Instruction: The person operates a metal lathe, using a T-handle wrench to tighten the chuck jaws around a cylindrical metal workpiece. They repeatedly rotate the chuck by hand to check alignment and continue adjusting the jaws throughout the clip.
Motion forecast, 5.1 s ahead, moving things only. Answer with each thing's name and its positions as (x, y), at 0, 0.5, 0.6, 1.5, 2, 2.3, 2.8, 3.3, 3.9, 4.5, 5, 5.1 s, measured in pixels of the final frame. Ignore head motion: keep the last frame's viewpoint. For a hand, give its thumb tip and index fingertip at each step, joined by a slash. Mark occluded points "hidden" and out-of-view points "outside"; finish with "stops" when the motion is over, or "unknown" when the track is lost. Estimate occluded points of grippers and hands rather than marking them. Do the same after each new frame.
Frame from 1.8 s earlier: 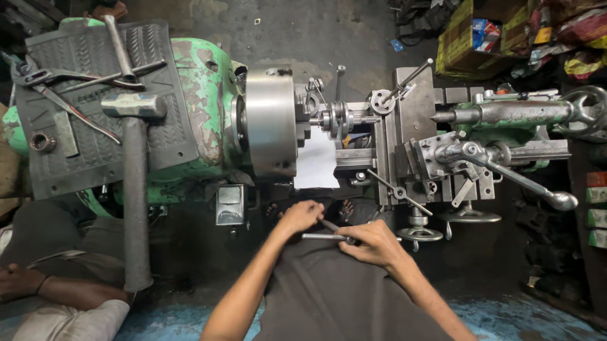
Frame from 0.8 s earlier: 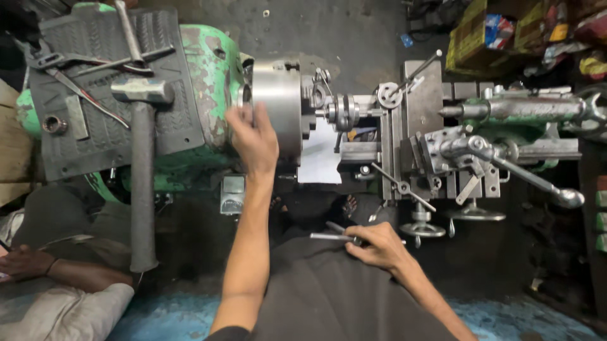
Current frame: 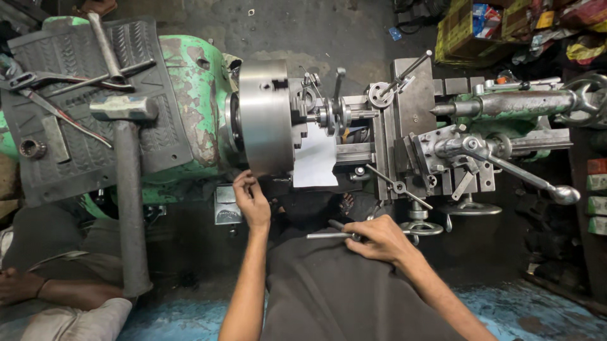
T-handle chuck wrench: (351, 235) (355, 235) (354, 236) (356, 223) (355, 222) (360, 225) (357, 217) (345, 171) (274, 107) (254, 124) (268, 121) (271, 123)
left hand: (255, 179)/(252, 177) (247, 70)/(222, 54) (248, 63)/(221, 51) (266, 182)/(263, 174) (258, 160)/(251, 153) (252, 86)/(234, 72) (265, 172)/(253, 175) (264, 173)/(250, 157) (254, 168)/(234, 148) (253, 121)/(240, 92) (276, 127)/(253, 112) (265, 143)/(235, 114)
right hand: (348, 241)/(346, 229) (352, 241)/(350, 230) (351, 242)/(349, 231) (351, 229)/(351, 217) (352, 228)/(352, 216) (356, 231)/(356, 220) (355, 222)/(354, 210) (341, 175)/(345, 161) (267, 127)/(283, 110) (280, 186)/(268, 122) (350, 81)/(367, 38) (373, 81)/(400, 35)

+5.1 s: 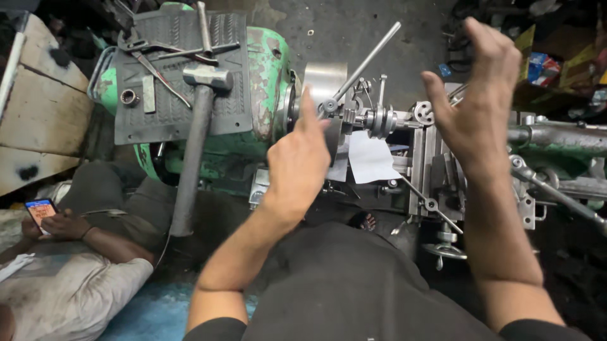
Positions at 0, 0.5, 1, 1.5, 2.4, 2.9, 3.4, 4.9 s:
T-handle chuck wrench: (330, 105) (331, 105) (333, 95) (334, 97) (334, 102) (336, 100) (336, 99) (323, 120)
white sheet of paper: (371, 158) (371, 158) (371, 158) (372, 159) (355, 149) (350, 146) (344, 148) (349, 151)
left hand: (321, 122)/(301, 92) (361, 117)/(358, 64) (351, 86)/(340, 56) (350, 93)/(342, 61) (353, 95)/(351, 71) (353, 97)/(351, 72) (354, 98)/(352, 72) (342, 102)/(301, 68)
right hand: (429, 82)/(463, 41) (494, 132)/(512, 123) (374, 160)/(383, 150) (366, 168)/(369, 158) (342, 157)/(336, 161) (332, 152)/(326, 157) (349, 167)/(348, 167) (360, 174)/(348, 157)

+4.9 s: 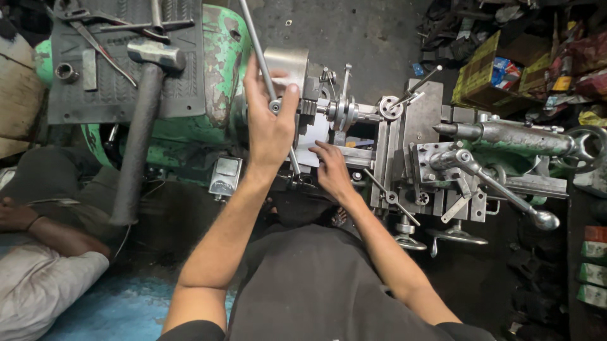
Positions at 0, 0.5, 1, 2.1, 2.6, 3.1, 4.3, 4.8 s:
T-handle chuck wrench: (275, 106) (270, 97) (270, 189) (301, 206) (361, 174) (314, 128) (260, 178) (277, 207)
left hand: (294, 88)/(251, 50) (304, 97)/(289, 99) (276, 205)/(272, 198) (289, 60)/(254, 36) (272, 100)/(241, 74) (270, 144)/(266, 131) (166, 154)/(190, 162) (270, 190)/(265, 183)
right hand: (323, 166)/(311, 149) (329, 187)/(321, 182) (326, 180)/(319, 178) (296, 211)/(285, 199) (355, 166)/(340, 169) (315, 130)/(288, 101) (316, 221)/(284, 201) (276, 233)/(268, 225)

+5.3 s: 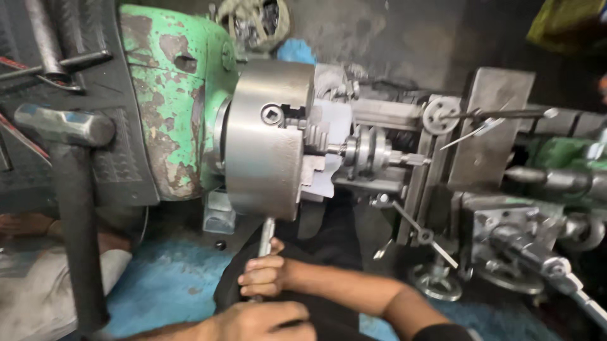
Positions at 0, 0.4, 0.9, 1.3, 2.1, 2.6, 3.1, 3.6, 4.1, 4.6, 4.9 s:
T-handle chuck wrench: (261, 275) (267, 265) (259, 301) (285, 297) (318, 280) (339, 289) (345, 288) (355, 288) (368, 277) (280, 106) (255, 116)
round steel lathe chuck: (268, 140) (268, 140) (268, 140) (268, 140) (268, 140) (271, 135) (267, 140) (269, 136) (272, 129) (281, 120) (278, 136)
left hand: (300, 278)/(289, 270) outside/(326, 339) (223, 239)/(208, 220) (221, 208)/(209, 194) (252, 220)/(240, 201) (250, 81)/(236, 45) (242, 183)/(221, 157) (253, 202)/(230, 181) (258, 181)/(244, 172) (266, 177)/(253, 156) (259, 188)/(242, 167)
right hand: (248, 290)/(243, 287) (255, 293)/(255, 293) (259, 310)/(262, 308) (293, 311)/(286, 308) (332, 286)/(323, 283) (351, 293)/(342, 288) (354, 292)/(348, 286) (363, 290)/(355, 282) (381, 274)/(361, 271) (302, 139)/(286, 136) (267, 141)/(274, 138)

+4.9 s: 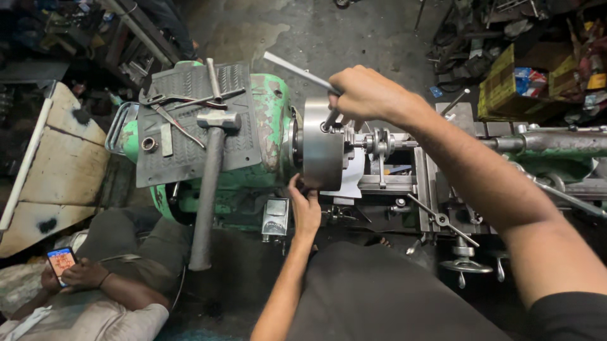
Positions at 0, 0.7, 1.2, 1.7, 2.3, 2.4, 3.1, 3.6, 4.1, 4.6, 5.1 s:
T-handle chuck wrench: (330, 91) (325, 115) (326, 113) (319, 122) (334, 251) (339, 255) (325, 166) (327, 217) (324, 230) stops
round steel lathe chuck: (323, 144) (335, 158) (335, 158) (333, 147) (322, 142) (323, 140) stops
left hand: (311, 184)/(298, 173) (342, 113)/(322, 108) (335, 132)/(331, 114) (330, 127)/(327, 112) (353, 248)/(340, 253) (352, 251)/(340, 258) (333, 165)/(330, 167) (348, 227)/(343, 206) (265, 223)/(278, 233) (300, 212)/(284, 219) (316, 217)/(295, 221)
right hand: (336, 101)/(337, 106) (336, 121)/(348, 97) (402, 80)/(406, 61) (487, 151)/(499, 129) (489, 162)/(507, 169) (490, 161)/(506, 171) (486, 161)/(503, 158) (345, 228)/(322, 188) (345, 243)/(321, 230) (335, 251)/(320, 234) (324, 253)/(314, 239)

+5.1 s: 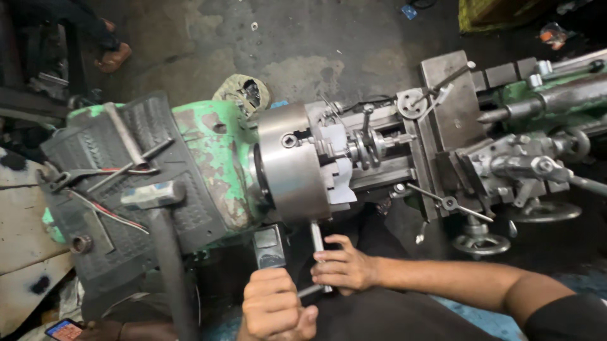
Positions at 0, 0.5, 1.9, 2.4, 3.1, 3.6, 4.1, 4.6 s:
T-handle chuck wrench: (322, 277) (333, 281) (386, 266) (406, 260) (406, 262) (313, 174) (261, 207) (292, 185)
round steel lathe chuck: (293, 164) (293, 164) (293, 164) (295, 169) (293, 163) (295, 156) (297, 215) (297, 215)
left hand: (314, 301)/(290, 315) (281, 250)/(266, 243) (293, 238)/(281, 228) (282, 214)/(272, 200) (296, 209)/(280, 194) (297, 211)/(283, 192) (294, 237)/(282, 217) (323, 203)/(322, 179)
right hand: (331, 286)/(316, 278) (352, 288)/(343, 283) (406, 269)/(398, 268) (425, 263)/(415, 262) (418, 266)/(409, 263) (346, 199)/(325, 199) (295, 218)/(266, 202) (318, 200)/(305, 183)

